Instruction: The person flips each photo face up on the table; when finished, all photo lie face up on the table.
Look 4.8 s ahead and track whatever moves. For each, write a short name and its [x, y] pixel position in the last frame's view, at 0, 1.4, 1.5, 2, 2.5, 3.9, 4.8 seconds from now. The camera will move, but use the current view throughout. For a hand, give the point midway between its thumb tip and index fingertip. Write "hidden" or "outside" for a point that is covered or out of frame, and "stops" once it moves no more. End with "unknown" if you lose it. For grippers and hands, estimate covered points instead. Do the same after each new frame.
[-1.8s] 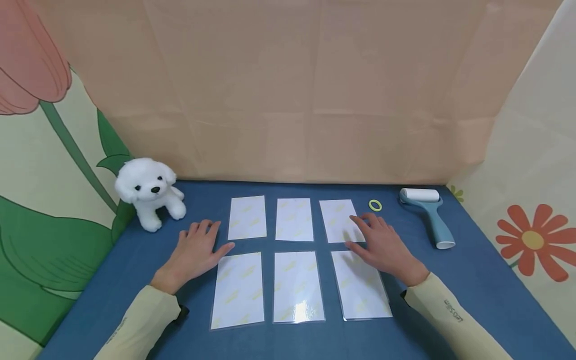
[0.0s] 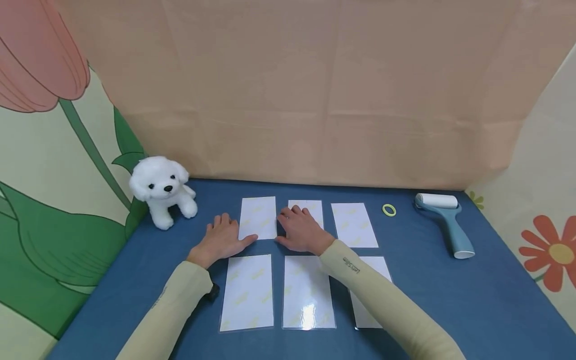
autumn fox photo: [258, 218] [260, 210] [263, 209] [274, 206] [280, 205] [270, 200] [256, 217]
left hand: [241, 230] [244, 207] [247, 202] [265, 199] [272, 212] [253, 215] [237, 230]
right hand: [273, 230] [265, 223] [263, 219] [269, 204] [281, 199] [283, 212] [266, 233]

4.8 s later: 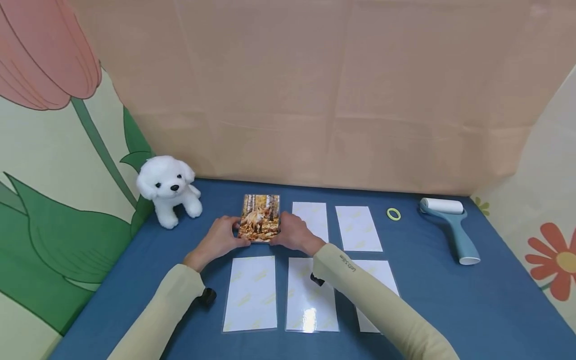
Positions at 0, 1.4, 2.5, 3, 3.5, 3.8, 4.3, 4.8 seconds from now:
left hand: [242, 230] [242, 237] [255, 220] [275, 223] [287, 230] [288, 237] [290, 236] [292, 230]
right hand: [270, 235] [266, 237] [284, 219] [315, 226] [328, 234] [325, 235] stops

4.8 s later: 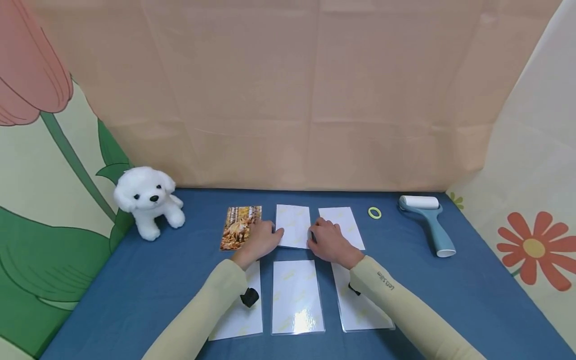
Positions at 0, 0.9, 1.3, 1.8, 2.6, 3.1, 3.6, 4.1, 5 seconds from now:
sunset car photo: [293, 226] [309, 218] [318, 215] [317, 210] [300, 213] [294, 219] [290, 224] stops
left hand: [276, 234] [303, 218] [311, 232] [305, 230] [282, 229] [277, 240] [274, 245] stops
right hand: [305, 238] [309, 215] [320, 209] [326, 204] [313, 225] [305, 231] [302, 239] stops

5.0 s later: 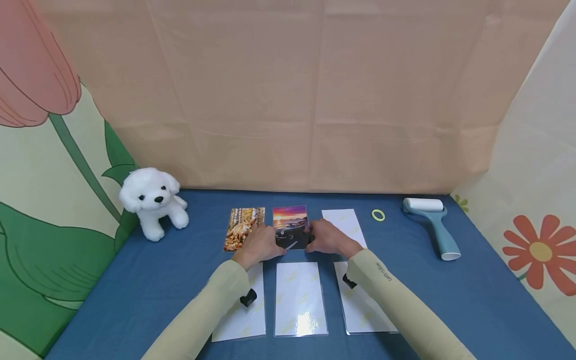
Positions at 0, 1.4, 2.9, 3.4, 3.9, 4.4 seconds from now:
penguin photo: [345, 229] [345, 229] [347, 222] [364, 218] [369, 216] [362, 212]
left hand: [276, 249] [326, 252] [335, 224] [360, 224] [367, 240] [350, 232]
right hand: [302, 241] [362, 240] [357, 237] [364, 221] [374, 214] [374, 208]

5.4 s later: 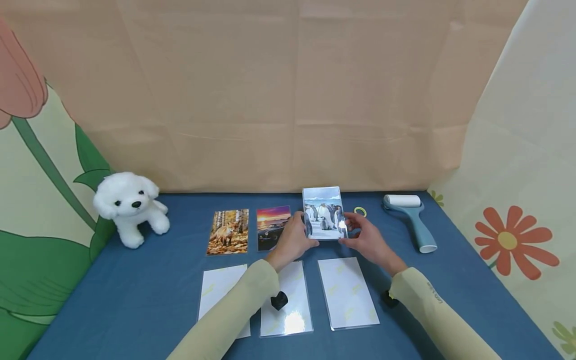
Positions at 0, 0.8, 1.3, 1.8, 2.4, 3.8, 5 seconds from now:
penguin photo: [324, 213] [322, 222] [321, 224] stops
left hand: [308, 228] [307, 242] [307, 246] [308, 249] [302, 240] [256, 266] [199, 313]
right hand: [338, 227] [337, 234] [335, 236] [335, 236] [333, 236] [288, 268] [244, 321]

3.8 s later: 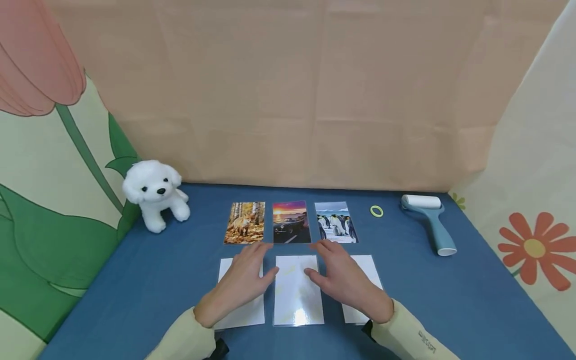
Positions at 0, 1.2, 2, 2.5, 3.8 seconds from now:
zebra photo: [240, 292] [240, 292] [238, 289] [251, 279] [268, 264]
left hand: [272, 257] [216, 299] [216, 287] [233, 269] [251, 276]
right hand: [303, 261] [258, 309] [256, 311] [251, 275] [278, 253]

